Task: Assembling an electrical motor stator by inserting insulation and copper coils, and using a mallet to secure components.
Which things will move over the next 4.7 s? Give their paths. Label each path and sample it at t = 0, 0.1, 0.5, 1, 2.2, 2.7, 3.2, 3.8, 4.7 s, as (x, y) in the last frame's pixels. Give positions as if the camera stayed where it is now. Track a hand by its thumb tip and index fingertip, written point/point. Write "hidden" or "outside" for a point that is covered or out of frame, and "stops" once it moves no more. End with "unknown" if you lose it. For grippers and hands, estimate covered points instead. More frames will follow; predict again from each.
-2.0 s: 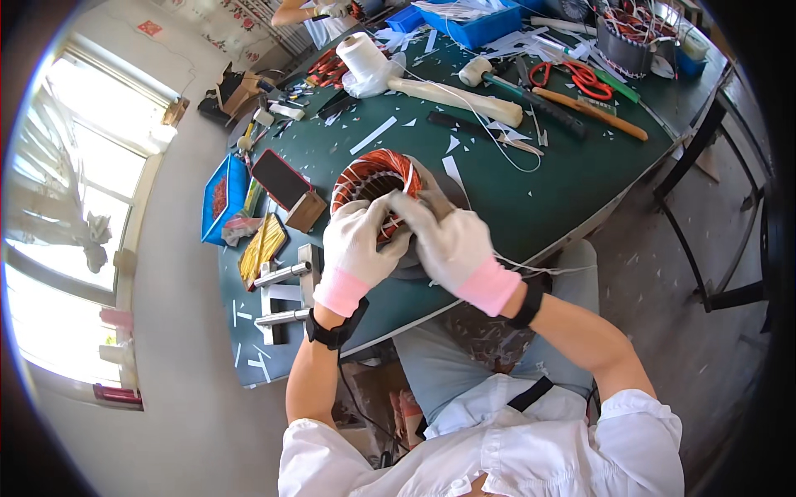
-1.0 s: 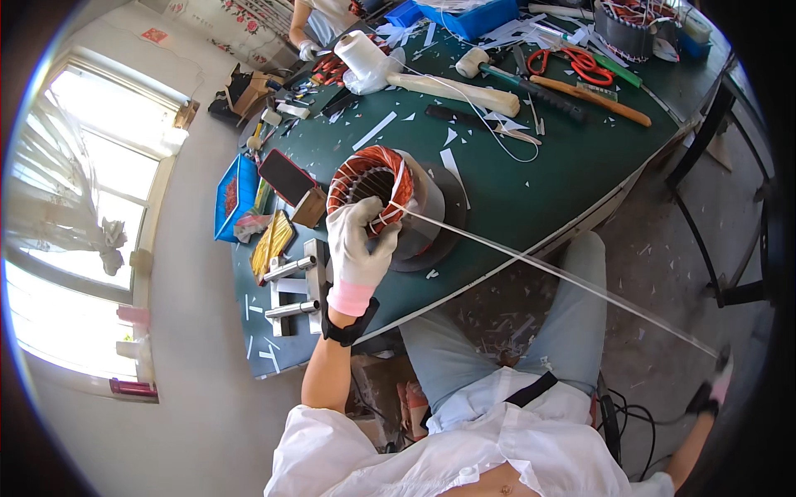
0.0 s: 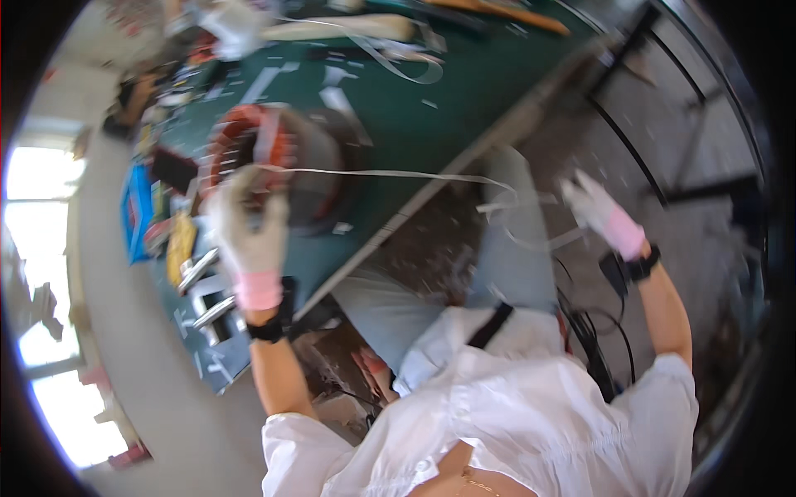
motor stator with copper windings: (271, 164) (271, 166) (286, 177) (286, 177) (281, 155) (268, 166) stops
white lacing string: (448, 178) (436, 182) (498, 192) (490, 196) (503, 216) (368, 195) (453, 251) (410, 284) (434, 251)
left hand: (272, 193)/(257, 170) (261, 193)/(240, 169) (552, 308)/(564, 279) (562, 476)/(575, 471) (292, 191)/(282, 173) (333, 205)/(341, 169) (441, 264)/(444, 240) (395, 296)/(394, 283) (385, 283)/(384, 277)
right hand: (565, 193)/(559, 188) (594, 181)/(586, 184) (664, 130)/(656, 130) (674, 60)/(663, 62) (676, 216)/(674, 208) (385, 234)/(388, 197) (590, 203)/(581, 199) (557, 226)/(558, 219) (563, 164)/(567, 162)

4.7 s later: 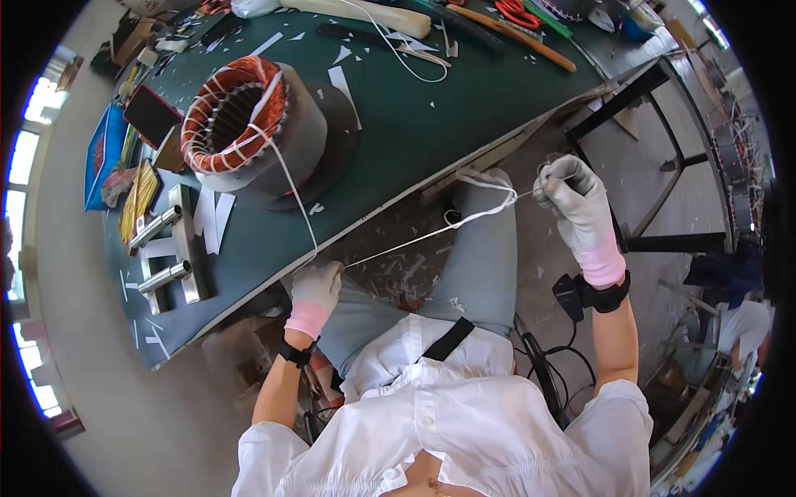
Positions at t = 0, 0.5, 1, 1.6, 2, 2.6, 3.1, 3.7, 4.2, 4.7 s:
motor stator with copper windings: (252, 128) (252, 128) (252, 128) (252, 128) (252, 128) (252, 128) (250, 120) (237, 120) (258, 116) (252, 110)
white lacing string: (398, 246) (403, 237) (397, 243) (398, 242) (400, 244) (451, 248) (298, 174) (334, 255) (369, 136) (295, 149)
left hand: (338, 274)/(338, 268) (346, 272)/(345, 265) (343, 276)/(342, 270) (343, 279)/(343, 272) (341, 281)/(341, 273) (366, 285)/(372, 267) (258, 131)/(256, 144) (254, 145)/(245, 124) (268, 154)/(255, 135) (274, 152)/(259, 121)
right hand: (546, 180)/(551, 178) (543, 154)/(526, 145) (536, 146)/(519, 130) (534, 140)/(525, 133) (513, 166)/(515, 160) (670, 133)/(662, 130) (316, 192)/(304, 203) (271, 141)/(272, 164) (387, 86)/(376, 67) (318, 158)/(308, 113)

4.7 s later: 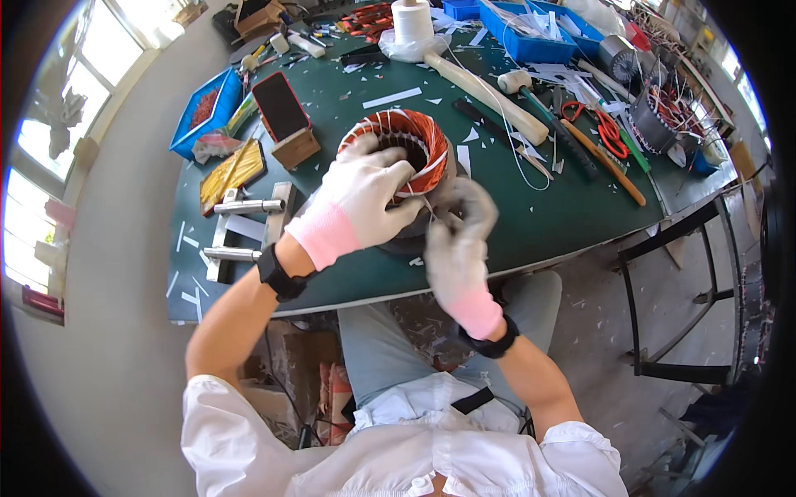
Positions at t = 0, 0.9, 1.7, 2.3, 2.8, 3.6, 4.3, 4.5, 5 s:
white lacing string: (430, 211) (459, 309) (452, 315) (461, 218) (433, 217) (486, 285) (458, 298) (461, 271) (454, 194)
left hand: (409, 204)/(405, 173) (400, 196)/(402, 165) (391, 209)/(395, 184) (402, 198)/(393, 183) (398, 202)/(395, 153) (397, 191)/(402, 160) (397, 201)/(395, 163) (390, 202)/(397, 173) (397, 195)/(397, 179)
right hand: (444, 225)/(453, 188) (603, 406)/(606, 401) (436, 190)/(414, 211) (498, 212)/(490, 192) (441, 231)/(454, 195) (596, 396)/(598, 390) (435, 202)/(419, 208) (451, 187)/(432, 199) (477, 223)/(465, 197)

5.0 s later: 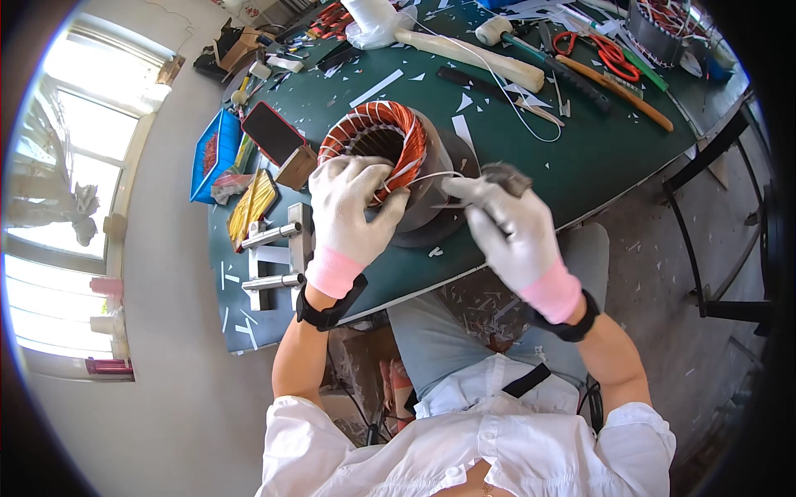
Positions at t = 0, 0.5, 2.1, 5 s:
white lacing string: (445, 176) (445, 209) (472, 258) (439, 301)
left hand: (393, 191)/(387, 175) (395, 189)/(365, 143) (406, 185)/(393, 171) (397, 200)/(405, 173)
right hand: (481, 200)/(457, 177) (463, 242)/(447, 212) (532, 224)/(524, 229) (419, 186)/(406, 206)

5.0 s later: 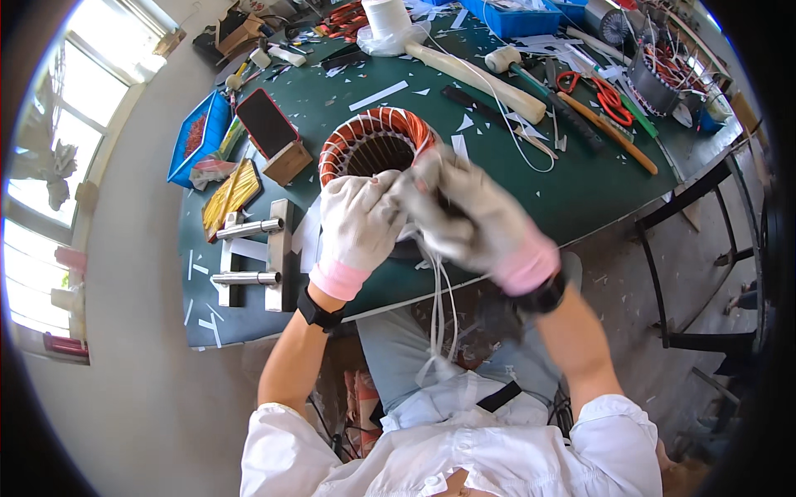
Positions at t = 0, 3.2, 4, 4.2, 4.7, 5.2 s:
white lacing string: (440, 311) (477, 230) (447, 267) (411, 245) (494, 237) (466, 312)
left hand: (396, 210)/(411, 184) (405, 200)/(396, 183) (394, 188)/(355, 123) (394, 187)/(368, 140) (393, 199)/(394, 175) (393, 207)/(392, 179)
right hand: (432, 197)/(416, 215) (518, 146)/(510, 134) (441, 251)/(418, 229) (418, 205)/(405, 171) (612, 246)/(611, 231) (415, 229)/(401, 213)

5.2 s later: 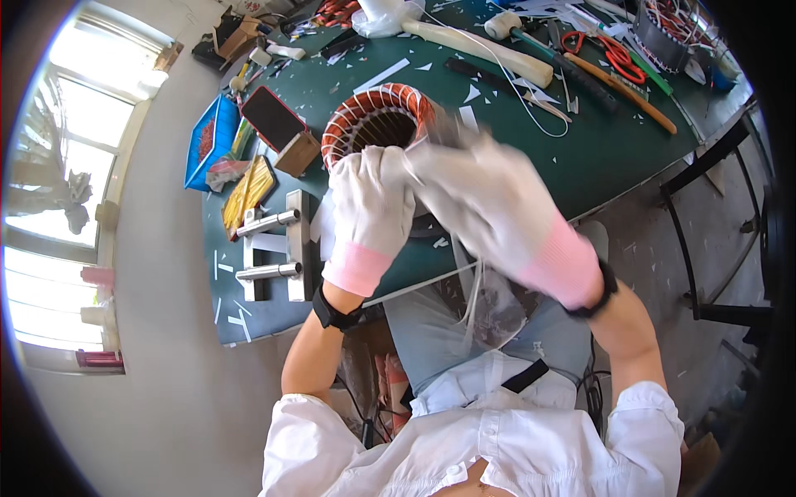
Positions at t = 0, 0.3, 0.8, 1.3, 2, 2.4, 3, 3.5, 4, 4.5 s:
motor stator with copper windings: (379, 137) (390, 140) (388, 142) (396, 143) (381, 145) (396, 136) (379, 145) (385, 143) (381, 144) (385, 139)
white lacing string: (475, 292) (496, 249) (479, 223) (446, 217) (436, 212) (559, 224) (494, 180) (545, 192) (576, 182) (469, 236)
left hand: (400, 186)/(394, 158) (402, 186)/(398, 153) (398, 175)/(388, 158) (401, 174)/(378, 132) (387, 159)/(341, 105) (405, 170)/(395, 153) (405, 178)/(398, 156) (408, 177)/(401, 153) (413, 180)/(405, 158) (415, 177)/(405, 141)
right hand: (414, 208)/(400, 192) (469, 159)/(461, 176) (502, 168)/(487, 147) (462, 215)/(449, 188) (392, 155)/(369, 116) (681, 258)/(678, 253) (591, 191)/(577, 193) (685, 217)/(682, 229) (712, 213)/(704, 209) (463, 208)/(480, 201)

